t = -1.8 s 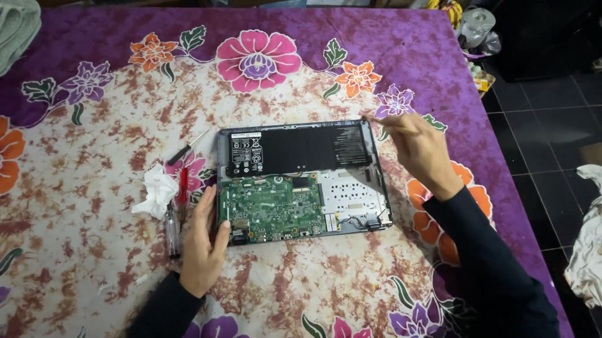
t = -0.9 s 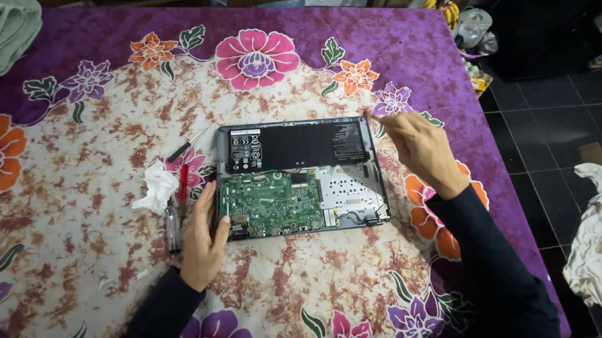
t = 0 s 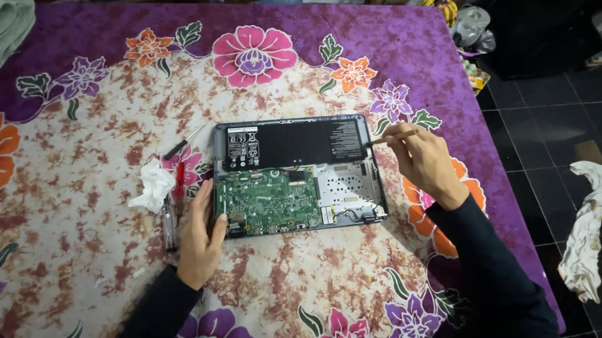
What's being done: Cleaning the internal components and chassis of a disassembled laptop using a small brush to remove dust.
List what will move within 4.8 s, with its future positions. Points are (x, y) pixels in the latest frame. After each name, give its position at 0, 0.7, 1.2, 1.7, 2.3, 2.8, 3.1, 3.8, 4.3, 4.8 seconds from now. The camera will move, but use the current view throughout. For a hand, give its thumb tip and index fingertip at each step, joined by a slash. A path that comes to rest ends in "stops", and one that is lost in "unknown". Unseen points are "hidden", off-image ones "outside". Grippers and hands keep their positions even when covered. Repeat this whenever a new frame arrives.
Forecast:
small wooden-handled brush: (394, 137) (395, 147) (395, 149) (396, 142) (396, 142) (418, 135) (419, 135) (404, 155) (399, 160) (396, 160)
right hand: (390, 138)/(388, 139) (390, 149)/(388, 148) (389, 150)/(390, 148) (391, 145)/(388, 142) (395, 143)/(389, 142) (424, 127)/(412, 134) (423, 127)/(412, 134) (401, 152)/(400, 156) (394, 160)/(395, 164) (395, 160)/(394, 163)

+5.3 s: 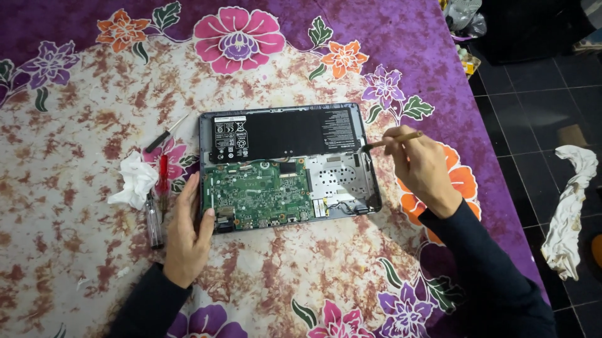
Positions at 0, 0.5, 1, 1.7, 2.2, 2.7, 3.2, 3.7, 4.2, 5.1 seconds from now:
small wooden-handled brush: (393, 140) (393, 142) (390, 136) (392, 140) (396, 138) (394, 148) (395, 141) (400, 142) (397, 149) (408, 181)
right hand: (391, 139)/(388, 141) (390, 141)/(391, 144) (384, 136)/(386, 137) (391, 138)/(385, 143) (396, 133)/(387, 141) (391, 142)/(386, 158) (393, 137)/(385, 148) (398, 138)/(389, 148) (390, 147)/(392, 165) (401, 185)/(400, 184)

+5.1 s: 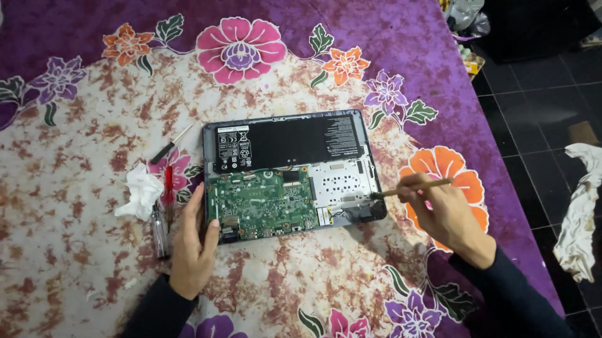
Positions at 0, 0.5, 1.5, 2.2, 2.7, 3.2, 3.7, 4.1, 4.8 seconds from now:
small wooden-handled brush: (412, 188) (416, 200) (416, 205) (403, 212) (413, 216) (401, 212) (385, 217) (374, 217) (382, 177)
left hand: (214, 220)/(200, 187) (213, 221)/(198, 187) (213, 222)/(199, 187) (216, 219)/(217, 193) (257, 241)/(263, 224) (258, 240)/(264, 225) (256, 238)/(250, 213) stops
right hand: (405, 192)/(404, 192) (410, 199)/(403, 199) (407, 204)/(403, 195) (397, 212)/(390, 206) (400, 211)/(394, 204) (400, 204)/(392, 206) (386, 218)/(374, 207) (371, 219)/(358, 210) (368, 176)/(356, 179)

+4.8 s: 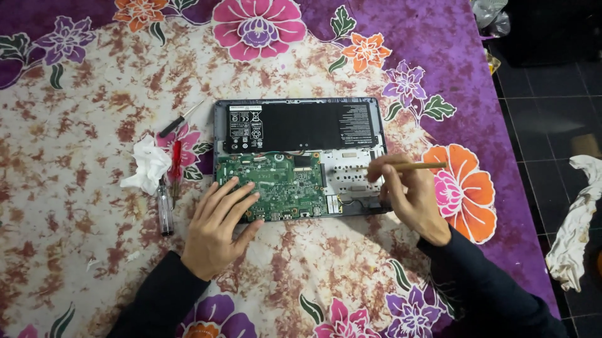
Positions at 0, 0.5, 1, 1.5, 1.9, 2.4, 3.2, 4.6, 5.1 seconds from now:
small wooden-handled brush: (400, 168) (377, 151) (378, 160) (373, 159) (371, 163) (363, 188) (373, 187) (382, 193) (388, 202)
right hand: (386, 166)/(372, 168) (375, 148)/(360, 151) (376, 156)/(363, 161) (376, 148)/(362, 158) (369, 157)/(357, 166) (348, 188)/(346, 190) (363, 188)/(358, 192) (371, 193)/(366, 193) (380, 203)/(378, 208)

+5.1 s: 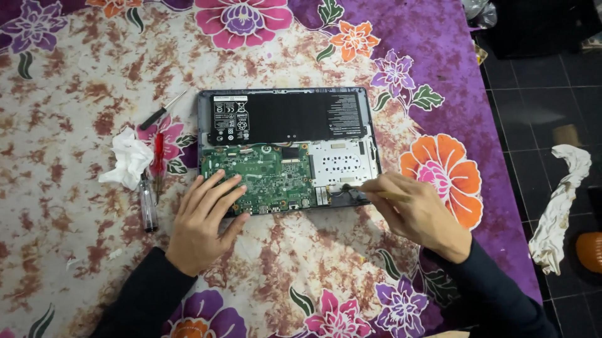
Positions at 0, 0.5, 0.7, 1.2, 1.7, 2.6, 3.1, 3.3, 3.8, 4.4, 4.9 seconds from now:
small wooden-handled brush: (376, 192) (375, 181) (375, 189) (363, 231) (361, 249) (384, 227) (375, 238) (375, 237) (381, 232) (409, 233) (404, 213)
right hand: (368, 193)/(367, 198) (372, 184)/(375, 190) (365, 192)/(361, 197) (366, 234)/(358, 231) (357, 247)/(350, 236) (377, 222)/(367, 221) (368, 235)/(360, 226) (366, 232)/(360, 223) (372, 228)/(367, 224) (395, 232)/(383, 233) (391, 209)/(384, 207)

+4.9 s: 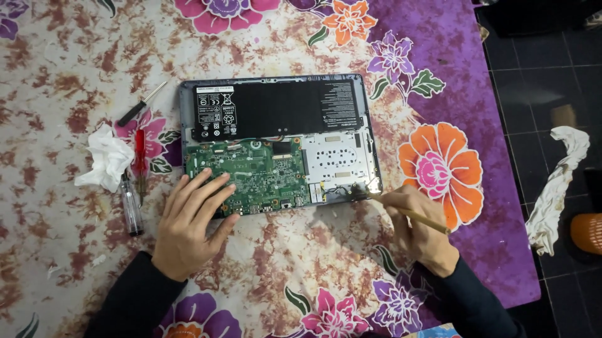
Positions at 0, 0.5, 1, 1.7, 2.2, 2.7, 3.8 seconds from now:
small wooden-handled brush: (402, 210) (408, 209) (411, 206) (430, 211) (406, 209) (399, 213) (414, 206)
right hand: (388, 206)/(381, 204) (396, 207)/(388, 206) (398, 202)/(392, 198) (414, 206)/(442, 205) (399, 208)/(385, 206) (392, 208)/(381, 210) (402, 201)/(398, 201)

